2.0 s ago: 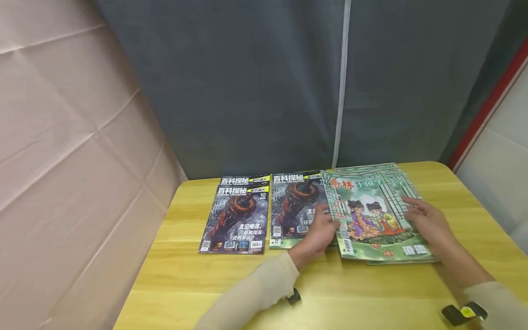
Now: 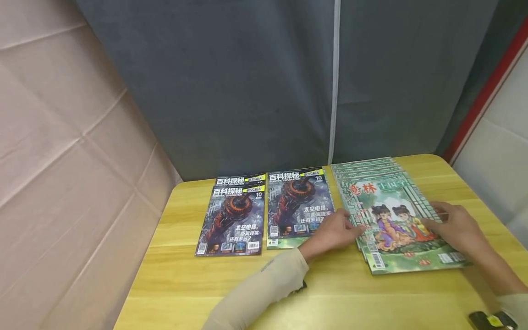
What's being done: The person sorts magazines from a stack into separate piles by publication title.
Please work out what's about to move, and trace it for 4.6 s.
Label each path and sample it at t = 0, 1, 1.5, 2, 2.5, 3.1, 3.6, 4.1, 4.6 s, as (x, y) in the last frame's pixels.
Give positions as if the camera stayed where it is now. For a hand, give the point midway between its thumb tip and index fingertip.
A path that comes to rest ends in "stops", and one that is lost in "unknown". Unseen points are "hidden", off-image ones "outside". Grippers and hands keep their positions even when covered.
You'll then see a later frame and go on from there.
dark science magazine: (300, 203) (300, 203) (303, 202) (303, 203) (303, 206) (304, 209) (293, 214) (258, 228) (232, 235)
left hand: (360, 227) (298, 204) (271, 207) (272, 206) (270, 207) (271, 210) (256, 215) (226, 222) (201, 228)
right hand: (432, 212) (347, 204) (327, 213) (328, 213) (332, 209) (337, 207) (323, 210) (289, 227) (264, 237)

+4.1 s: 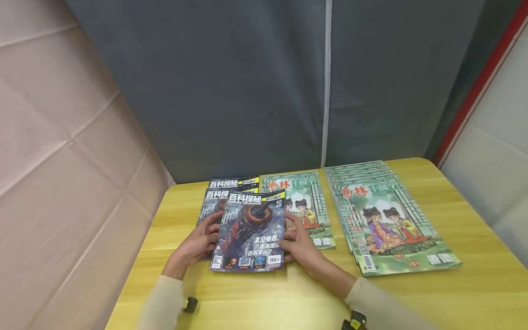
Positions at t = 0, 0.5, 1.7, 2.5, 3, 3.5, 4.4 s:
dark science magazine: (251, 230) (225, 238) (220, 240) stops
left hand: (219, 224) (193, 231) (198, 231) (199, 227) (234, 218) (262, 215) (259, 209)
right hand: (281, 230) (256, 239) (249, 246) (256, 246) (293, 223) (320, 213) (322, 215)

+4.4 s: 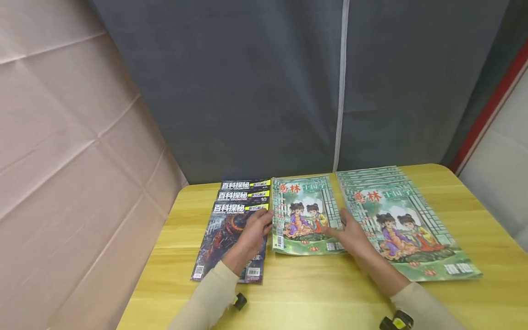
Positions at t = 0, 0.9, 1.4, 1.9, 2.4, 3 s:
green illustrated Yilin magazine: (308, 214) (306, 215) (305, 212) (336, 216) (380, 227) (411, 237)
left hand: (271, 211) (277, 217) (274, 216) (301, 220) (344, 231) (375, 235)
right hand: (334, 219) (335, 218) (338, 212) (370, 197) (413, 204) (442, 211)

